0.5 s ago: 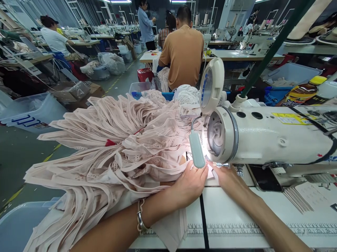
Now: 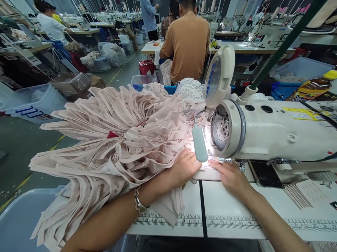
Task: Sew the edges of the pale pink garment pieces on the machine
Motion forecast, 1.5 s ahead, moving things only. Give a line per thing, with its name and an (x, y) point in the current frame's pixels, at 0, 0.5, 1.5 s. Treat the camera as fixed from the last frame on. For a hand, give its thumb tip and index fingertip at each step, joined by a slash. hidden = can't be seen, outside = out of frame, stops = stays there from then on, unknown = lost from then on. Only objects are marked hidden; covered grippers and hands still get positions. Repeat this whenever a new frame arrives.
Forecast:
right hand: (222, 168)/(207, 163) (224, 166)/(211, 162) (221, 172)/(207, 171)

